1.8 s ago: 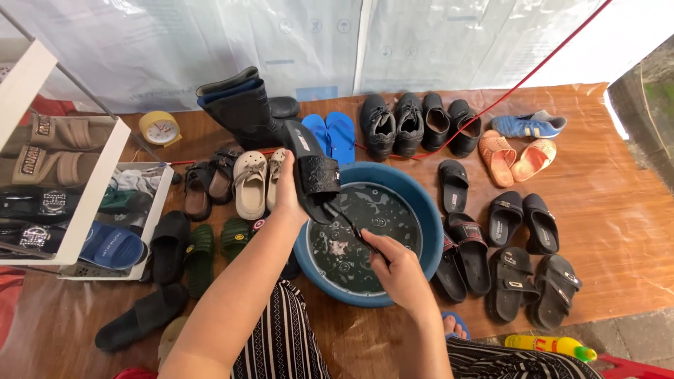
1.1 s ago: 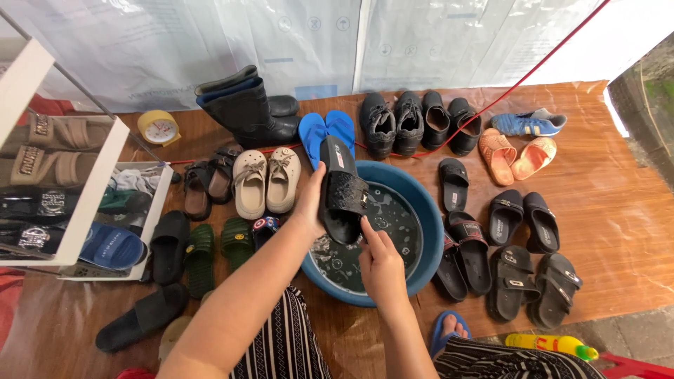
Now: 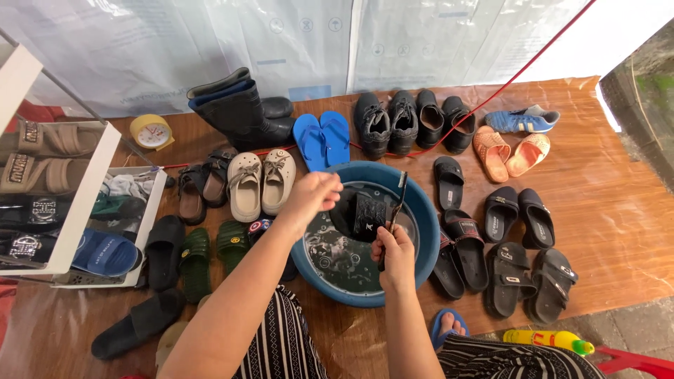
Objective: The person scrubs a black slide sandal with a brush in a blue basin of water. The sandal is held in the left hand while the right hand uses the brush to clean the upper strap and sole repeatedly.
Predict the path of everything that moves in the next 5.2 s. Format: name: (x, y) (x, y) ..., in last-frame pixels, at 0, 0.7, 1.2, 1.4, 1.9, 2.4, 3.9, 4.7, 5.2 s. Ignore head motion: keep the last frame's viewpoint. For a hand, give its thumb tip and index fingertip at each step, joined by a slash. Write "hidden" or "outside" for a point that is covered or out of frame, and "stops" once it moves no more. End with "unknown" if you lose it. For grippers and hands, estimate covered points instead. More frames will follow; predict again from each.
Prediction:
black slide sandal: (363, 215) (353, 209) (334, 202) (324, 197) stops
black toothbrush-style brush: (396, 212) (399, 202) (356, 218) (367, 214) (365, 212) (353, 218) (344, 223) (354, 218) (382, 257)
left hand: (342, 176)/(336, 181) (347, 188)/(340, 194) (335, 185)/(321, 185) (329, 183)/(314, 183) (333, 186)/(311, 182) (335, 184)/(314, 184) (325, 174)/(322, 172) (332, 174)/(323, 178) (331, 168)/(322, 175)
right hand: (380, 227)/(379, 230) (394, 225)/(386, 217) (362, 236)/(360, 218) (374, 239)/(373, 222) (370, 236)/(369, 220) (361, 237)/(361, 220) (357, 240)/(354, 225) (363, 236)/(362, 220) (377, 265)/(380, 256)

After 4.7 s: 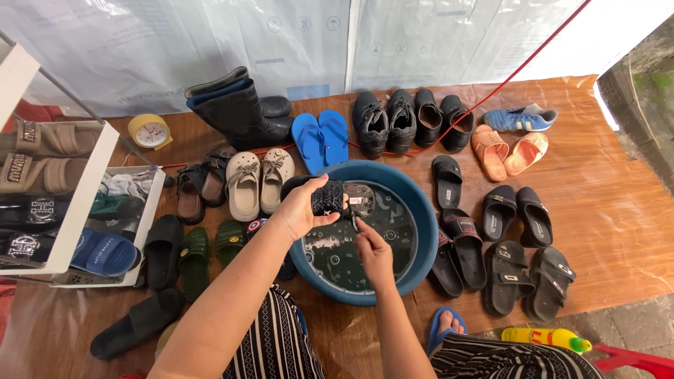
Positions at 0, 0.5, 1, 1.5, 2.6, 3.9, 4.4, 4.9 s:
black toothbrush-style brush: (354, 219) (382, 258) (354, 216) (349, 215) (356, 213) (345, 222) (350, 219) (350, 220)
left hand: (332, 175)/(323, 179) (331, 169)/(322, 176) (322, 159)/(317, 177) (331, 169)/(326, 181) (336, 178)/(335, 189) (303, 151)/(317, 178) stops
right hand: (363, 237)/(362, 221) (377, 266)/(379, 257) (358, 240)/(358, 220) (359, 241)/(356, 222) (368, 241)/(362, 222) (351, 243)/(349, 224) stops

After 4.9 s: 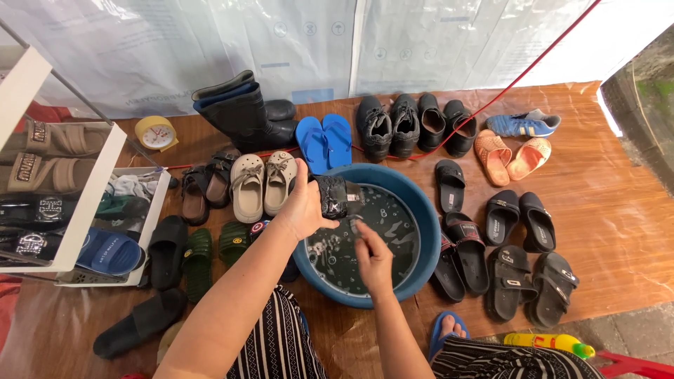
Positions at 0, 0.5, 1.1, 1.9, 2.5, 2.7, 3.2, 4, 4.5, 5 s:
black slide sandal: (329, 197) (326, 192) (328, 196) (327, 186) (328, 186) (329, 186) (329, 191) (308, 184) (315, 187) (328, 190)
black toothbrush-style brush: (353, 219) (349, 216) (349, 226) (348, 223) (337, 226) (346, 222) (365, 222) (325, 229) (334, 225) (354, 216)
left hand: (302, 148)/(318, 177) (294, 149)/(313, 176) (299, 153)/(314, 178) (273, 159)/(311, 175) (270, 158)/(306, 179) (272, 160)/(310, 180) (282, 158)/(313, 181) (254, 156)/(286, 182) (262, 157)/(293, 183) (292, 152)/(306, 178)
right hand: (356, 240)/(354, 222) (357, 242)/(356, 224) (355, 244)/(351, 230) (350, 243)/(351, 228) (334, 248)/(336, 234) (341, 246)/(343, 232) (361, 242)/(365, 231) (332, 249)/(330, 239) (335, 248)/(336, 234) (357, 237)/(356, 221)

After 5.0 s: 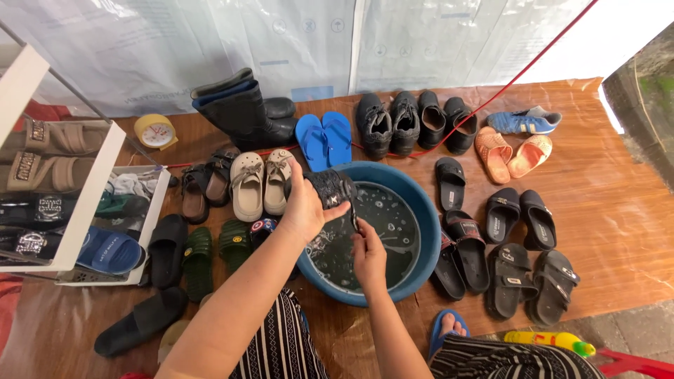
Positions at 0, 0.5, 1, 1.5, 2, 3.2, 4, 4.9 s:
black toothbrush-style brush: (354, 217) (343, 223) (371, 215) (373, 232) (352, 213) (367, 213) (352, 221) (365, 217)
left hand: (291, 153)/(306, 179) (305, 152)/(311, 172) (307, 154)/(313, 174) (282, 152)/(317, 172) (280, 153)/(311, 179) (324, 161)/(328, 176) (335, 202)/(328, 182) (338, 198)/(332, 201)
right hand: (358, 238)/(356, 221) (350, 239)/(348, 222) (374, 238)/(374, 222) (378, 253)/(377, 241) (361, 237)/(359, 219) (375, 237)/(372, 219) (362, 240)/(357, 223) (375, 235)/(371, 218)

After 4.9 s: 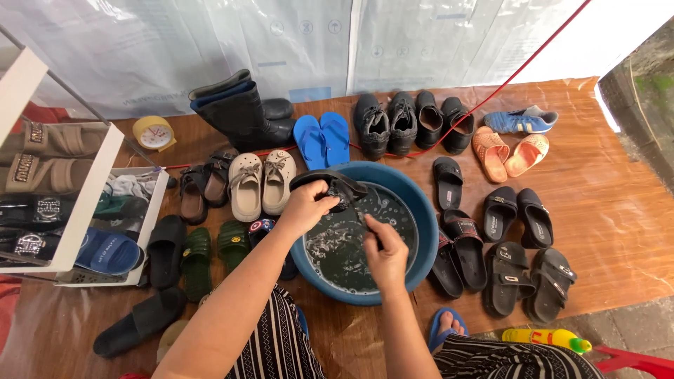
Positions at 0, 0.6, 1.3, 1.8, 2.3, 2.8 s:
black slide sandal: (330, 189) (339, 202) (353, 231) (326, 194) (331, 191) (327, 194)
black toothbrush-style brush: (361, 216) (366, 208) (368, 209) (356, 217) (366, 215) (380, 230)
left hand: (335, 197)/(329, 200) (347, 212)/(341, 209) (357, 237)/(362, 228) (343, 210)/(335, 217) (342, 211)/(332, 222) (338, 206)/(333, 205)
right hand: (372, 234)/(368, 217) (368, 233)/(365, 218) (372, 237)/(371, 221) (370, 242)/(364, 222) (380, 239)/(374, 221) (388, 247)/(386, 235)

